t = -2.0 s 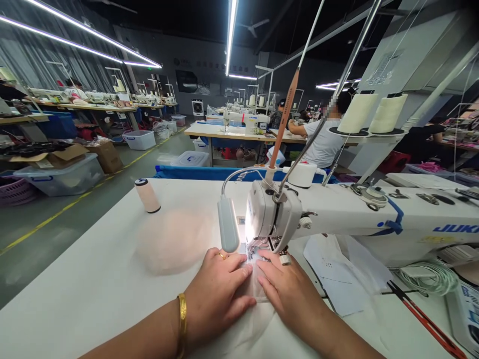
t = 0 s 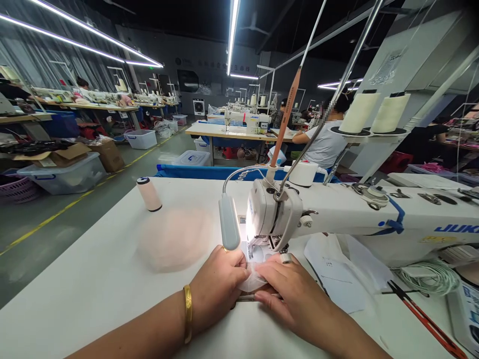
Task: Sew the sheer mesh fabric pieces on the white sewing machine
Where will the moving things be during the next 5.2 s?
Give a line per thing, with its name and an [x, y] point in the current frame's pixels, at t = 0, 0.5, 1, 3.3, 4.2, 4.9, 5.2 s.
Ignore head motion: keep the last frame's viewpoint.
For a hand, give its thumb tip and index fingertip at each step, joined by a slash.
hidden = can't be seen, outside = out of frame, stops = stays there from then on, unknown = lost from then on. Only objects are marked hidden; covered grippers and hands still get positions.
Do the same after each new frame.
sheer pale pink mesh fabric piece: [253, 278] [252, 263] [253, 265] [251, 261] [252, 285] [255, 282] [255, 276]
left hand: [237, 275]/[239, 287] [241, 267]/[243, 272] [253, 267]/[242, 284] [241, 259]/[241, 273] [240, 275]/[237, 286] [246, 270]/[249, 279] [242, 274]/[247, 288]
right hand: [259, 291]/[268, 297] [267, 261]/[260, 269] [268, 264]/[264, 277] [272, 268]/[255, 263] [265, 283]/[263, 296] [273, 277]/[261, 285] [276, 276]/[259, 278]

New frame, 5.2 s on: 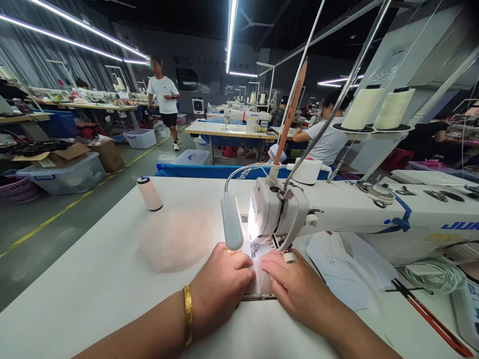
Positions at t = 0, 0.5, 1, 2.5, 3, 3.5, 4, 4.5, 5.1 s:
sheer pale pink mesh fabric piece: [258, 275] [256, 274] [254, 257] [231, 321] [236, 326] [246, 316] [252, 315] stops
left hand: [245, 273]/[250, 287] [241, 280]/[249, 297] [240, 270]/[246, 278] [230, 283]/[224, 278] [240, 269]/[235, 274] [244, 282]/[233, 275] [253, 278]/[249, 288] [255, 278]/[247, 291] [259, 276]/[258, 291]
right hand: [279, 275]/[262, 277] [276, 284]/[270, 298] [279, 273]/[260, 276] [255, 303]/[243, 314] [260, 293]/[251, 305] [256, 286]/[266, 297] [260, 273]/[261, 277] [257, 276]/[258, 278] [260, 272]/[260, 282]

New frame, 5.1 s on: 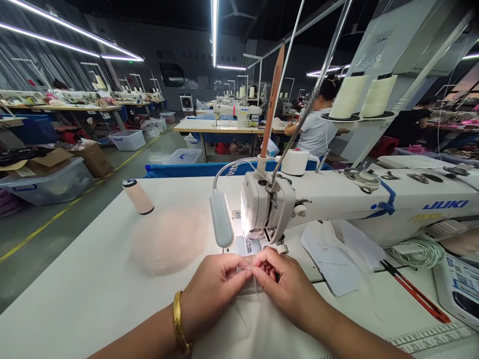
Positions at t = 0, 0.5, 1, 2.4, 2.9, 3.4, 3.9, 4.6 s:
left hand: [254, 271]/[254, 286] [254, 275]/[240, 279] [253, 278]/[245, 278] [256, 280]/[242, 281] [253, 272]/[245, 277] [254, 268]/[251, 275] stops

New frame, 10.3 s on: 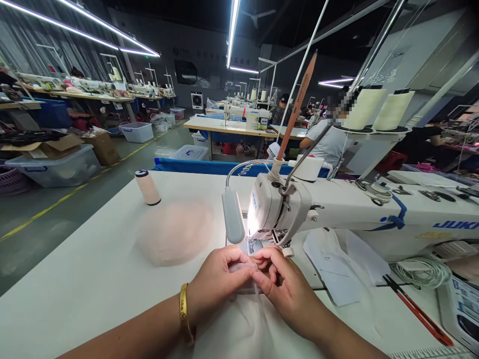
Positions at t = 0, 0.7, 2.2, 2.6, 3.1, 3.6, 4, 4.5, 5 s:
right hand: [255, 270]/[253, 268] [257, 261]/[259, 273] [259, 264]/[258, 272] [260, 265]/[260, 275] [260, 264]/[259, 276] [259, 268]/[259, 280] stops

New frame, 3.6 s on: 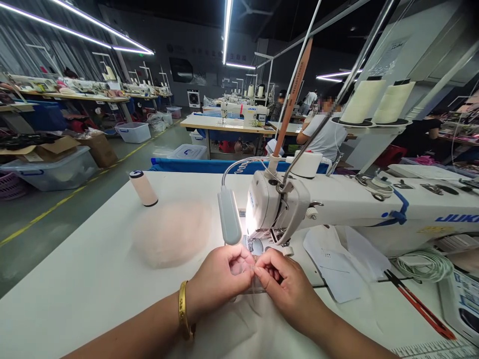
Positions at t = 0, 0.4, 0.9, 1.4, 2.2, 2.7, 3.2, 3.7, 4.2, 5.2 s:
sheer pale pink mesh fabric piece: [251, 309] [250, 310] [251, 311] [251, 311] [252, 306] [251, 302] [251, 282] [254, 269] [251, 258] [253, 266]
left hand: [253, 274]/[250, 271] [254, 276]/[242, 274] [254, 276]/[248, 274] [253, 275]/[245, 271] [243, 265]/[243, 262] [244, 263]/[247, 277] [243, 259]/[250, 263] [249, 279]/[245, 273] [241, 264]/[246, 265] [241, 270]/[251, 283]
right hand: [259, 268]/[259, 280] [258, 267]/[259, 279] [258, 269]/[259, 280] [258, 268]/[261, 280] [258, 261]/[261, 271] [263, 263]/[254, 273] [264, 259]/[252, 257] [269, 266]/[253, 265] [265, 257]/[261, 266] [270, 276]/[273, 292]

